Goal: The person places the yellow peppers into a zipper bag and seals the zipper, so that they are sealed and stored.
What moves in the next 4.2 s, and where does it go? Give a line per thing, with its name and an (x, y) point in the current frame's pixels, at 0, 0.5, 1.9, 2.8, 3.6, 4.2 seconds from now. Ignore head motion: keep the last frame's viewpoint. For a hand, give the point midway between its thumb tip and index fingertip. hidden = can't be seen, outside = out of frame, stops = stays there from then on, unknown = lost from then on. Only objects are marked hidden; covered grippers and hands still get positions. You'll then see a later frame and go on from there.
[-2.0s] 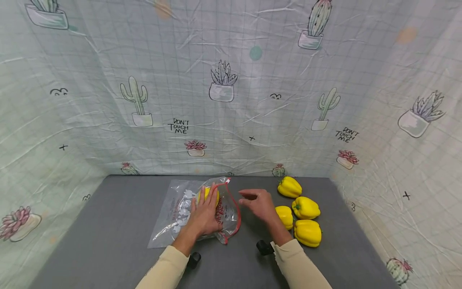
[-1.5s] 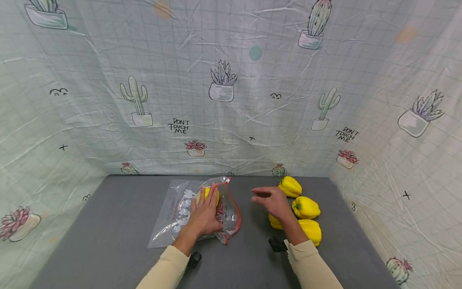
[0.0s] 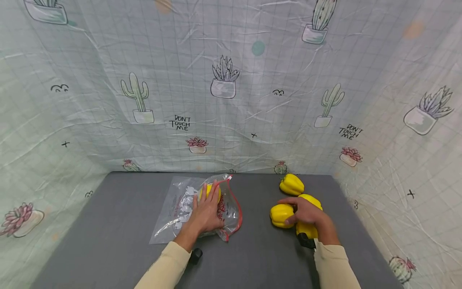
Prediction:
yellow bell pepper: (282, 216) (281, 215) (271, 210) (257, 209) (239, 209) (230, 204)
right hand: (281, 214) (279, 213) (270, 205) (256, 205) (237, 206) (228, 200)

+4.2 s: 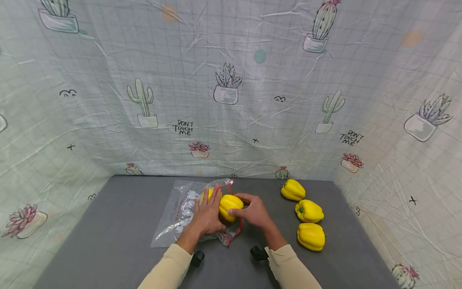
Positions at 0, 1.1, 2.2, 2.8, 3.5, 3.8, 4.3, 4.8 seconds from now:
yellow bell pepper: (210, 197) (211, 195) (209, 194) (206, 192) (202, 190) (199, 190) (197, 189) (195, 189)
yellow bell pepper: (231, 208) (231, 205) (228, 204) (224, 202) (219, 197) (217, 196) (214, 196) (212, 194)
right hand: (230, 204) (231, 202) (231, 202) (228, 200) (224, 202) (223, 199) (220, 199) (219, 198)

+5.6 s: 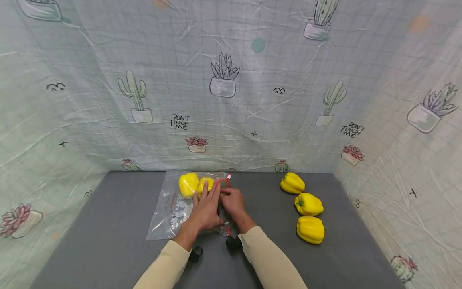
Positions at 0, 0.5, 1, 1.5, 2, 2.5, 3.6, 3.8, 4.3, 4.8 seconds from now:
right hand: (216, 194) (220, 193) (238, 183) (263, 174) (282, 170) (290, 169) (313, 204) (314, 219) (309, 232) (305, 232)

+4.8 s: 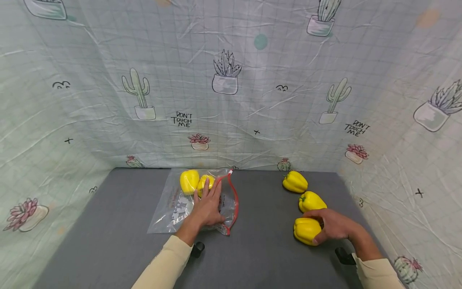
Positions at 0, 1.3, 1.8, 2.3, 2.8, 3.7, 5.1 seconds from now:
yellow bell pepper: (308, 231) (296, 222) (290, 218) (283, 216) (276, 215) (259, 208) (233, 204)
right hand: (306, 231) (294, 221) (288, 218) (283, 215) (276, 213) (257, 206) (231, 201)

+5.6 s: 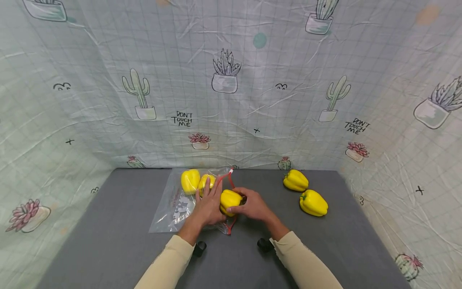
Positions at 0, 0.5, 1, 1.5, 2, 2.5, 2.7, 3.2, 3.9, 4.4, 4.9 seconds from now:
yellow bell pepper: (231, 202) (228, 202) (226, 203) (223, 202) (222, 202) (219, 203) (216, 203) (207, 203) (194, 204) stops
right hand: (228, 200) (225, 201) (225, 201) (223, 199) (221, 200) (219, 199) (216, 201) (214, 201) (212, 200) (211, 202) (228, 192)

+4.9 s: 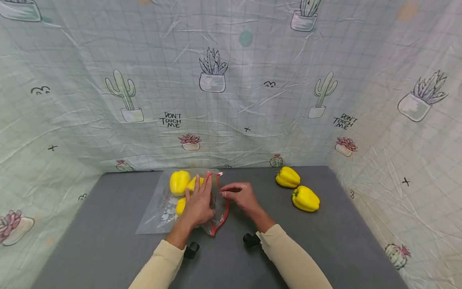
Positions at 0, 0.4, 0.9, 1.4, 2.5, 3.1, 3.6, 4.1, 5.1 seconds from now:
yellow bell pepper: (306, 198) (306, 198) (306, 198) (306, 198) (304, 198) (300, 197) (291, 196) (279, 198) (258, 200)
right hand: (220, 192) (246, 183) (281, 179) (299, 182) (301, 195) (297, 193) (291, 191) (279, 193) (257, 196)

